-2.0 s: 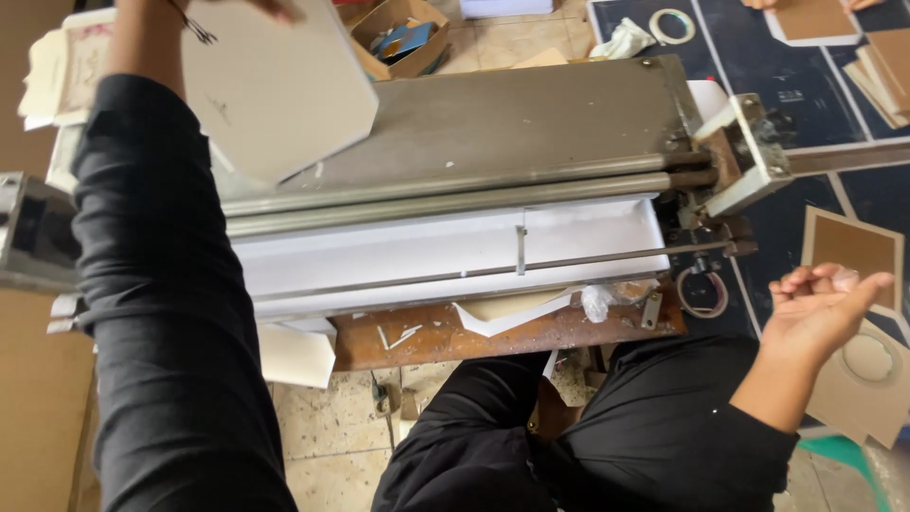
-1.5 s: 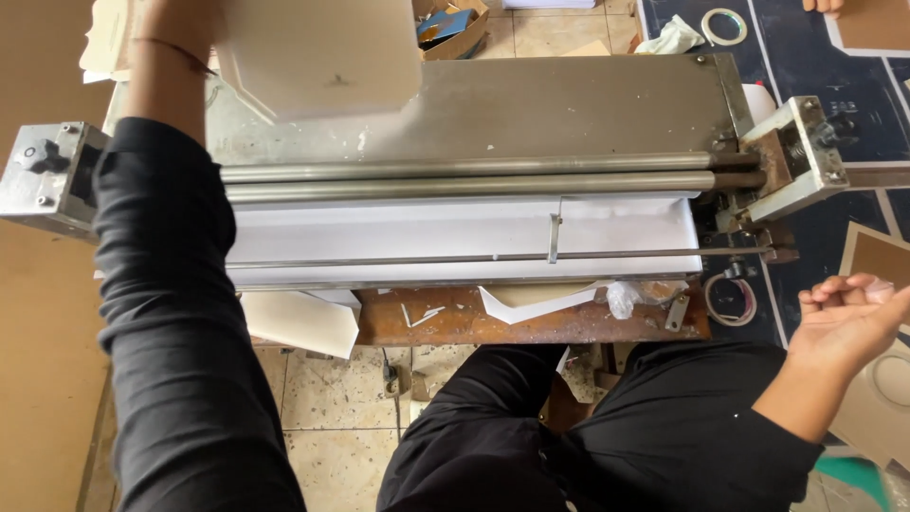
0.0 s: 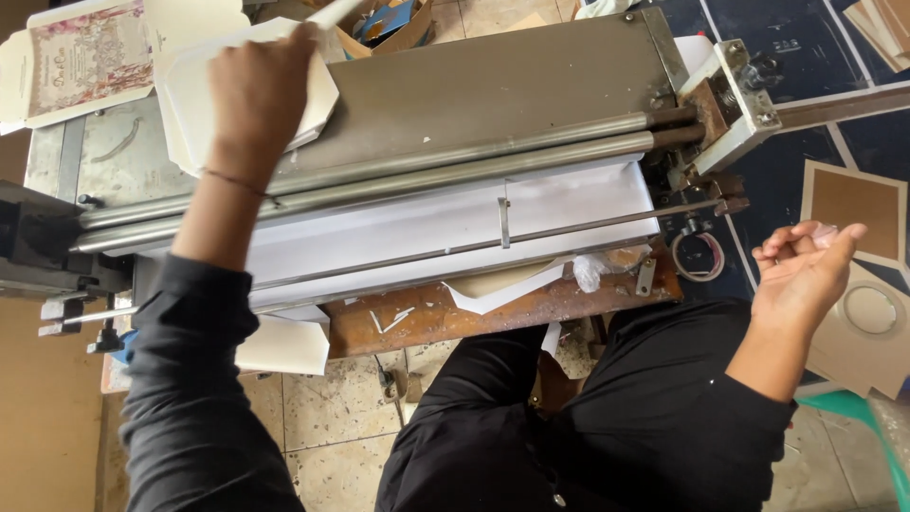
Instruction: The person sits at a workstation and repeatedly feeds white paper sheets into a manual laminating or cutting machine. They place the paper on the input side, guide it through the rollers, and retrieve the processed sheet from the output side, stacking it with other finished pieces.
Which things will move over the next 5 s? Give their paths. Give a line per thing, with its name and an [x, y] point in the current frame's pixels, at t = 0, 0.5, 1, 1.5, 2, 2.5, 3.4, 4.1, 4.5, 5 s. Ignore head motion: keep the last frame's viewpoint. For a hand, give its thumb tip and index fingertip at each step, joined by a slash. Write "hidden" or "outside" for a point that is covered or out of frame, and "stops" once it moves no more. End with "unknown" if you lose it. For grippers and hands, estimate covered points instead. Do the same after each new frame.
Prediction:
cream octagonal sheet with white back: [316, 28] [447, 73] [465, 148] [476, 232] [616, 190] outside [840, 37] stops
cream octagonal sheet with white back: hidden [247, 94] [247, 94] [247, 94] [249, 84] [250, 88] [254, 82] [405, 65] [482, 99] [499, 178]
left hand: [294, 49]/[305, 30] [481, 111]/[478, 87] [425, 112]/[415, 77] [308, 87]/[281, 64] [311, 149]/[256, 114] [308, 150]/[252, 104] [302, 136]/[263, 84] [461, 98]/[442, 88] [495, 104]/[478, 114] [359, 99]/[355, 87]
right hand: [866, 230]/[799, 240] [846, 230]/[796, 244] [603, 230]/[607, 213] [554, 255]/[547, 264] [712, 238]/[726, 242] outside [827, 161]/[850, 147] [778, 206]/[798, 190] [766, 216]/[793, 196] [508, 264]/[524, 236]

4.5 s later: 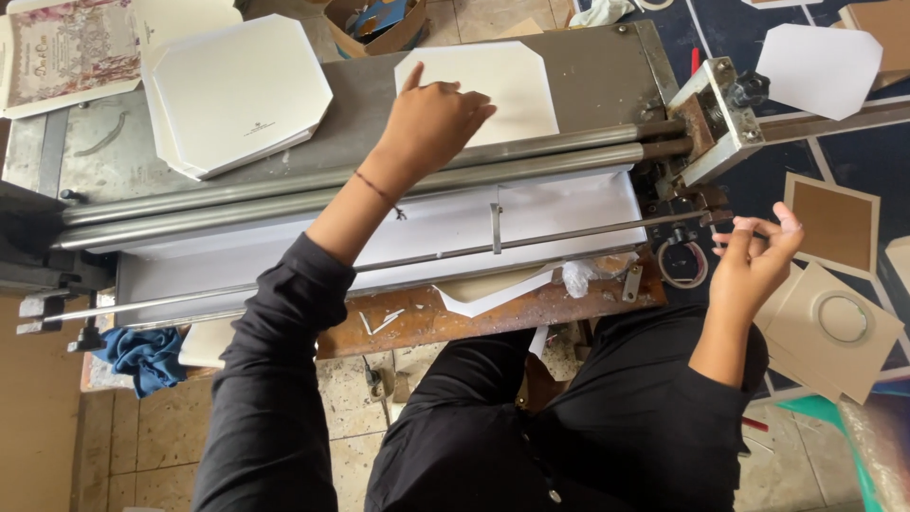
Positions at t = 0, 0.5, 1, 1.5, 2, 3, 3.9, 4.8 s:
cream octagonal sheet with white back: [478, 102] [494, 182] [510, 252] [811, 183] [859, 214] [783, 74] stops
cream octagonal sheet with white back: [242, 92] [242, 92] [242, 92] [241, 88] [242, 73] [237, 69] [225, 75] [237, 76]
left hand: [490, 108]/[473, 117] [354, 99]/[350, 87] [306, 78]/[293, 48] [318, 159]/[249, 98] [301, 129]/[261, 98] [278, 105]/[246, 96] [237, 134]/[236, 88] [241, 135]/[248, 78]
right hand: [751, 226]/[777, 207] [501, 267]/[517, 241] [558, 315]/[548, 332] [889, 298]/[875, 320] [876, 302]/[894, 312] [800, 170]/[825, 141] [712, 244]/[713, 227] [705, 251]/[699, 243]

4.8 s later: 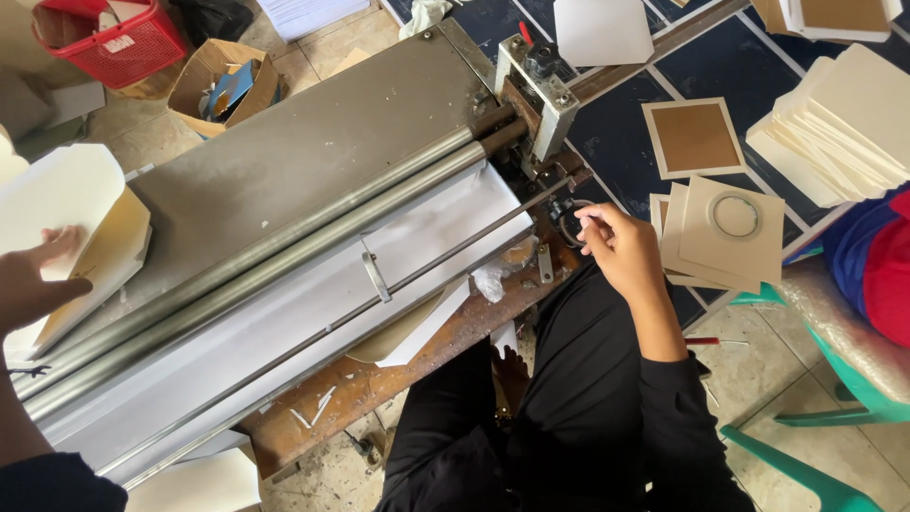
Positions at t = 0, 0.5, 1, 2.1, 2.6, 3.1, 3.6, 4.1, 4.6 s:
cream octagonal sheet with white back: [51, 228] [55, 226] [59, 221] [61, 216] [155, 150] [276, 142] [320, 186] [375, 261] [419, 275]
left hand: [83, 285]/[70, 223] [86, 283]/[76, 223] [89, 284]/[67, 223] [89, 277]/[71, 224] [187, 169]/[195, 176] [329, 158]/[297, 152] [310, 194]/[317, 173] [163, 220]/[130, 208] [167, 254]/[80, 286]
right hand: [586, 222]/[579, 216] [584, 228]/[576, 222] [582, 229]/[576, 224] [583, 228]/[576, 224] [579, 229]/[570, 225] [578, 229]/[570, 228] [541, 235]/[533, 224] [425, 291]/[424, 299] [524, 276]/[514, 286]

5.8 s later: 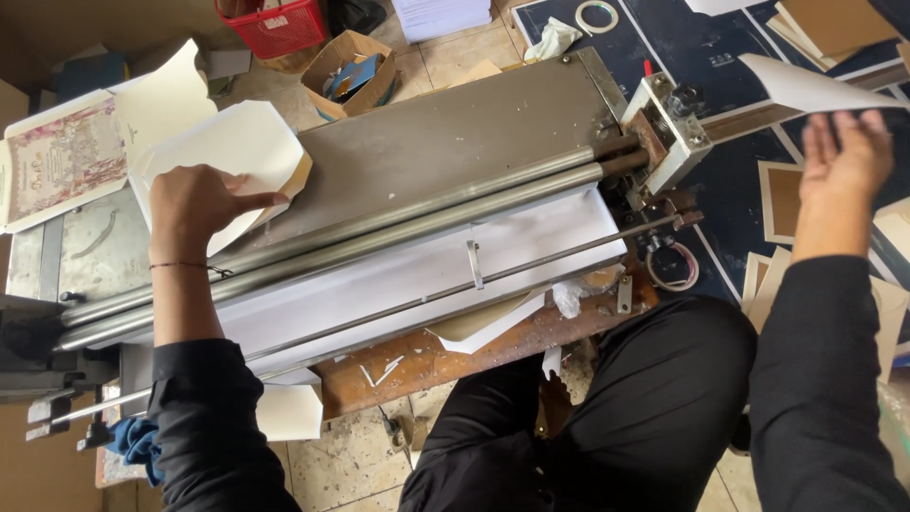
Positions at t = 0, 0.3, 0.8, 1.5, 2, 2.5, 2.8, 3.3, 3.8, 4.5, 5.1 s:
cream octagonal sheet with white back: [822, 88] [728, 75] stops
cream octagonal sheet with white back: [225, 166] [224, 164] [213, 164] [351, 147] [334, 139] [336, 142] [330, 122] [348, 116] [367, 109] [400, 127] [409, 141]
cream octagonal sheet with white back: hidden hidden hidden [302, 114] [295, 110] [296, 123] [370, 129] [340, 115] [299, 124] stops
left hand: [284, 203]/[243, 189] [281, 203]/[237, 192] [235, 192]/[209, 222] [381, 150]/[392, 150] [377, 147]/[372, 160] [354, 117]/[339, 139] [340, 117]/[339, 116] [243, 110]/[246, 108] [395, 124]/[386, 131] [402, 150]/[396, 143] [434, 167]/[429, 125]
right hand: [841, 122]/[873, 108] [729, 162]/[749, 150] [705, 223]/[730, 194] [688, 254]/[707, 229] [684, 259]/[696, 237] [499, 157]/[489, 137] [390, 143]/[385, 138] [377, 158]/[392, 141] [400, 148]/[406, 127] [483, 165]/[476, 137] [540, 232]/[534, 209]

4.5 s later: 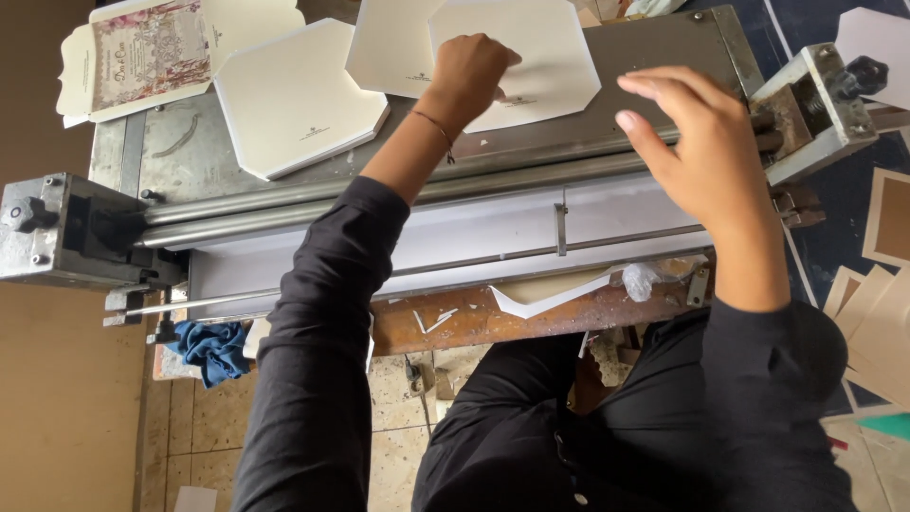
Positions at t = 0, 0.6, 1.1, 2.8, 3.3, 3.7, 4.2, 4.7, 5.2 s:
cream octagonal sheet with white back: [515, 61] [530, 77] [562, 145] hidden [905, 81] stops
cream octagonal sheet with white back: [395, 46] [395, 46] [429, 36] [421, 45] [422, 52] [452, 71] [521, 108] [543, 210] [599, 271]
left hand: [493, 92]/[492, 82] [535, 114]/[534, 66] [468, 72]/[456, 42] [417, 96]/[351, 69] [419, 98]/[405, 33] [478, 104]/[479, 68] [563, 115]/[537, 119] [416, 88]/[381, 92] [383, 124]/[347, 92]
right hand: [626, 114]/[624, 80] [673, 201]/[670, 174] [587, 248]/[596, 217] unknown

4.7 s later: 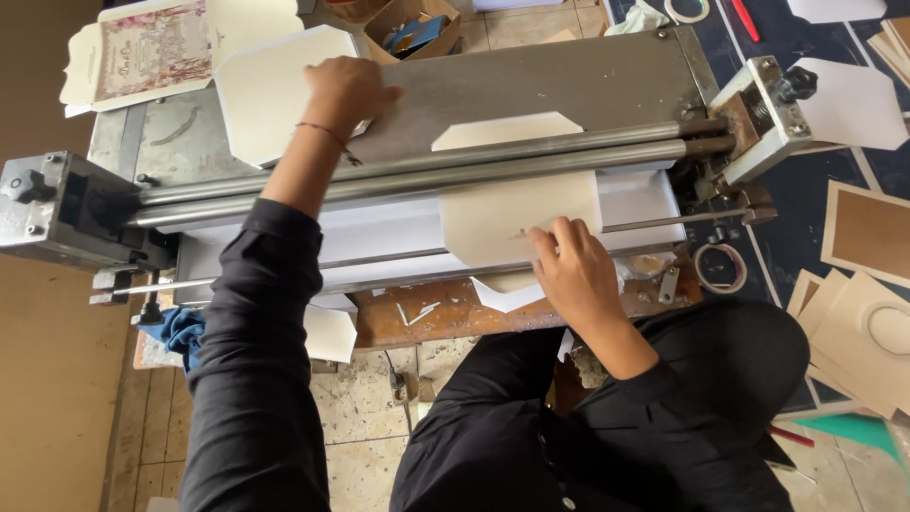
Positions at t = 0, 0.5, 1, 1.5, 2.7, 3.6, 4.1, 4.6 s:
cream octagonal sheet with white back: [518, 196] [559, 232] [769, 133] [816, 148] [899, 198] [834, 205] [818, 212] [817, 216]
cream octagonal sheet with white back: [284, 92] [291, 90] [305, 75] [432, 75] [455, 79] stops
left hand: [405, 88]/[373, 91] [373, 121]/[341, 92] [326, 80]/[340, 78] [482, 81]/[473, 84] [478, 115]/[467, 60] [470, 121]/[469, 69] [469, 118]/[469, 68] [470, 114]/[470, 62]
right hand: [537, 254]/[539, 237] [620, 268]/[614, 275] [803, 228]/[821, 233] [797, 238]/[817, 248] [894, 281]/outside [858, 273]/[869, 279] [850, 271]/[859, 280] [850, 269]/[862, 280]

